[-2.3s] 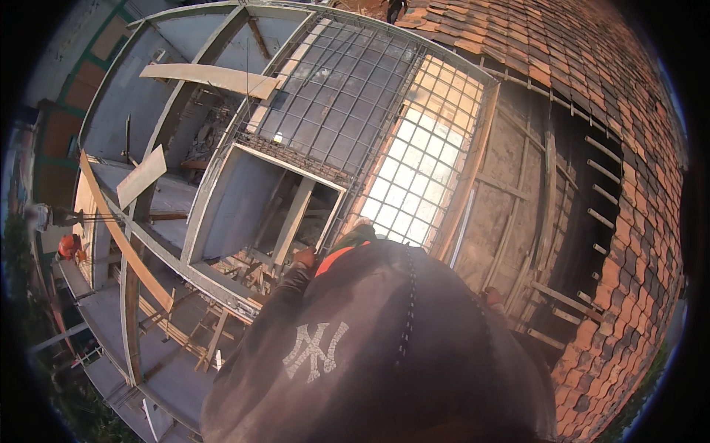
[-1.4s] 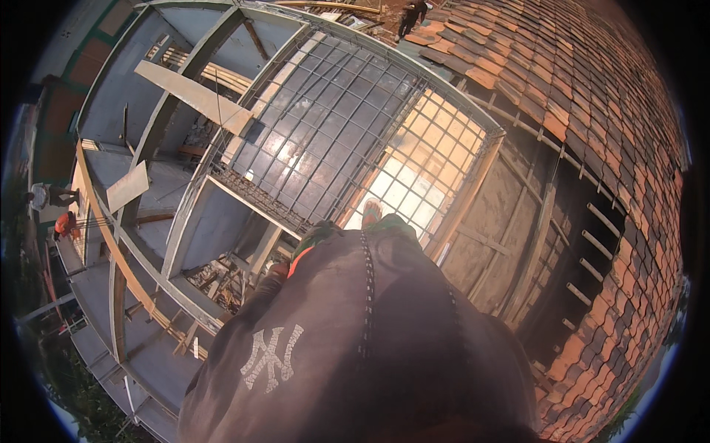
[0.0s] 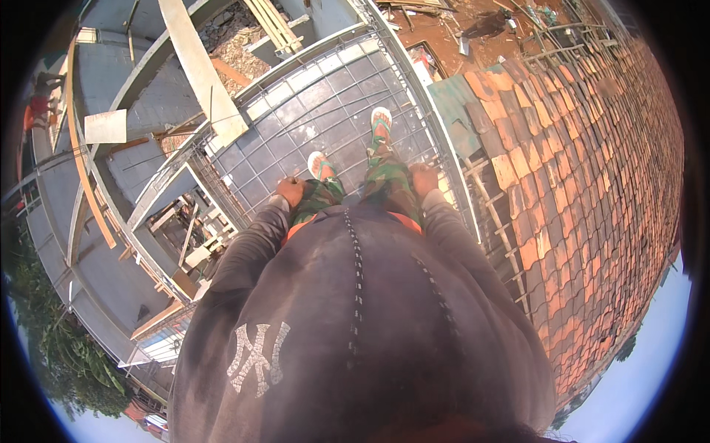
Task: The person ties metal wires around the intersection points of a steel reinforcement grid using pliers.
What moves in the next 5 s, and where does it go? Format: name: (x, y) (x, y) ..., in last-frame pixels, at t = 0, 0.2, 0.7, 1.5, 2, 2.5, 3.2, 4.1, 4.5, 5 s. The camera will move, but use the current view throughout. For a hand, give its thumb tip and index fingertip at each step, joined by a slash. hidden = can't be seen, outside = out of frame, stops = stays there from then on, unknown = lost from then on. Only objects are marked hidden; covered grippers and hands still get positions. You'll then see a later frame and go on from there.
short steel rebar rod: (331, 97) (331, 97) (331, 97) (326, 113) (500, 165) (485, 307) (444, 248) (441, 219) (434, 208) (439, 204)
left hand: (304, 179)/(301, 183) (317, 188)/(304, 190) (374, 189)/(340, 192) (366, 191)/(340, 198) (330, 180)/(315, 183) (264, 158)/(267, 148) (388, 157)/(391, 138) (365, 163)/(375, 140) (363, 162)/(373, 139) (360, 159)/(368, 134)
right hand: (411, 164)/(408, 167) (413, 149)/(412, 151) (410, 91)/(413, 92) (348, 106)/(347, 104) (496, 167)/(498, 169) (474, 295)/(471, 291) (441, 254)/(440, 252) (437, 214)/(435, 220) (424, 199)/(426, 206) (419, 196)/(420, 201)

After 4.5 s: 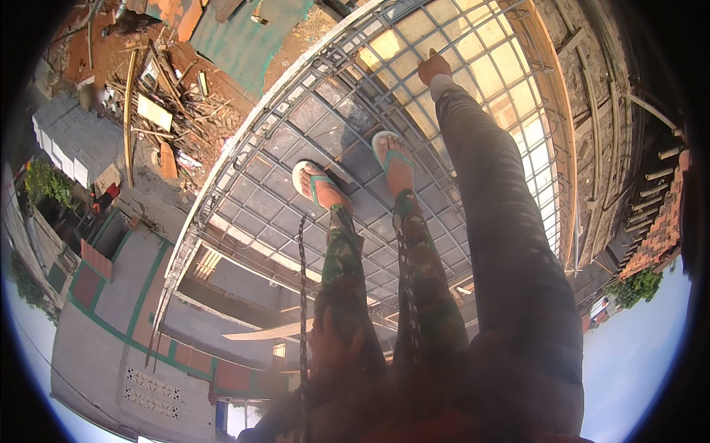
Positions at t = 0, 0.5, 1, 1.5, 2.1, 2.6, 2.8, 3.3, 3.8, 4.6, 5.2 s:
short steel rebar rod: (435, 53) (426, 56) (422, 64) (422, 64) (422, 64) (422, 64) (422, 64) (404, 75) (467, 118) outside outside
left hand: (360, 333)/(328, 308) (357, 331)/(323, 307) (350, 322)/(313, 297) (347, 324)/(316, 293) (349, 324)/(316, 300) (357, 324)/(324, 301) (359, 325)/(325, 301) (358, 329)/(327, 306) (355, 324)/(323, 303) outside/(89, 415) outside
right hand: (417, 61)/(431, 49) (415, 85)/(423, 72) (394, 256)/(420, 232) (395, 245)/(417, 232) (400, 248)/(425, 233) (403, 251)/(430, 231) (400, 251)/(412, 230) (400, 72)/(402, 83) (452, 117)/(441, 115) (507, 405)/(532, 382) (497, 234)/(536, 177)

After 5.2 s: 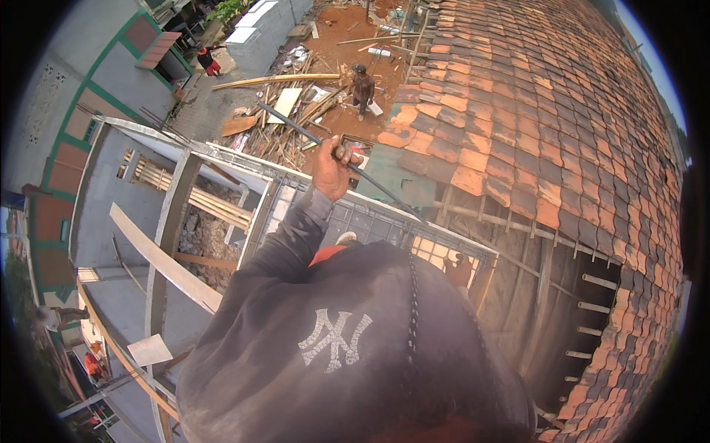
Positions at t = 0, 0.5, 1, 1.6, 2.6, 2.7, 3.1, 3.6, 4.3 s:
short steel rebar rod: (342, 158) (303, 252) (282, 283) (272, 264) (334, 258) (335, 258) (335, 254) (375, 232) hidden
left hand: (334, 138)/(337, 153) (303, 263)/(300, 273) (296, 296)/(294, 302) (276, 258)/(281, 263) (290, 242)/(299, 244) (289, 243)/(298, 245) (290, 239)/(298, 243) (295, 201)/(299, 195) (300, 227)/(306, 229)
right hand: (445, 258)/(457, 257) (433, 318)/(439, 312) (444, 270)/(442, 273) (419, 292)/(423, 290) (362, 266)/(370, 262) (362, 265)/(370, 262) (360, 265)/(370, 261) (380, 234)/(388, 241) (412, 266)/(421, 268)

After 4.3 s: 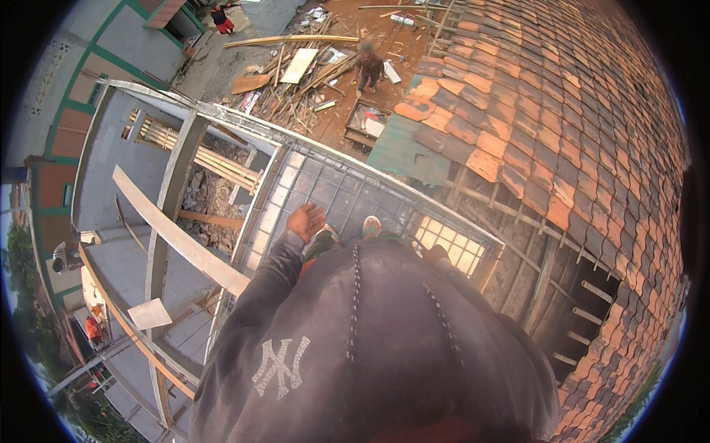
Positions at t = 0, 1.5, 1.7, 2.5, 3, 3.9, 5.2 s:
short steel rebar rod: hidden hidden (421, 212) (439, 134) (417, 177) (388, 212) hidden
left hand: (309, 204)/(315, 205) (309, 237)/(311, 238) (305, 240)/(307, 241) (304, 261)/(300, 256) (306, 236)/(308, 238) (295, 286)/(298, 287) (269, 302)/(275, 302)
right hand: (420, 252)/(428, 254) (427, 257)/(433, 257) (433, 223)/(429, 226) (450, 175)/(446, 185) (438, 210)/(438, 216) (397, 240)/(398, 234) (396, 249)/(396, 246)

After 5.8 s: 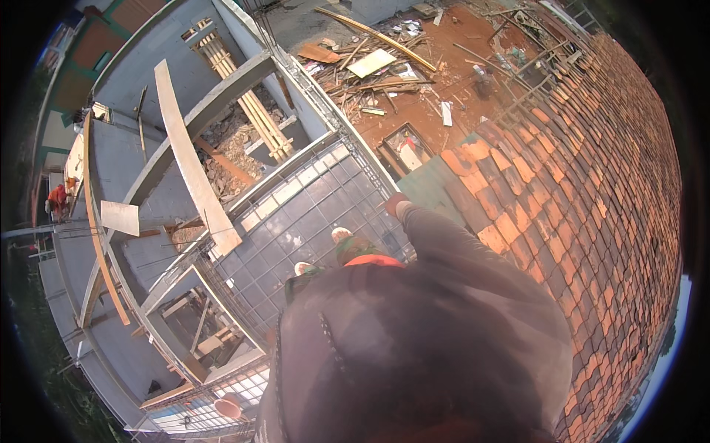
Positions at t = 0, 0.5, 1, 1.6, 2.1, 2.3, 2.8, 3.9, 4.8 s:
left hand: (282, 316)/(284, 319) (306, 331)/(308, 334) (332, 355)/(333, 352) (356, 352)/(357, 348) (330, 391)/(333, 385) (331, 377)/(335, 376) (330, 410)/(331, 403) outside outside
right hand: (391, 210)/(392, 209) (337, 220)/(340, 217) (320, 229)/(318, 222) (249, 280)/(249, 278) (237, 313)/(237, 312) (227, 324)/(227, 323) (233, 359)/(232, 356) (218, 407)/(219, 403) (220, 400)/(220, 395)

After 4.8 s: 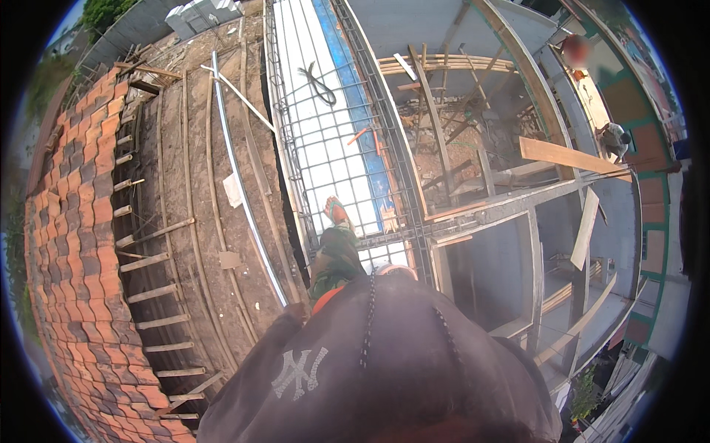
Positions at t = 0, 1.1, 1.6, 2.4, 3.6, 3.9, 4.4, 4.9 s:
short steel rebar rod: hidden hidden (403, 55) hidden hidden (383, 129) (340, 130) (343, 126)
left hand: (303, 295)/(305, 298) (266, 231)/(262, 229) (303, 82)/(301, 90) (287, 91)/(285, 95) (310, 107)/(306, 112) (297, 131)/(293, 132) (301, 143)/(300, 139) (306, 138)/(304, 136)
right hand: (444, 325)/(446, 325) (419, 220)/(423, 221) (401, 53)/(400, 58) (372, 91)/(375, 94) (388, 161)/(392, 169) (386, 138)/(389, 139) (377, 123)/(378, 119) (382, 120)/(381, 115)

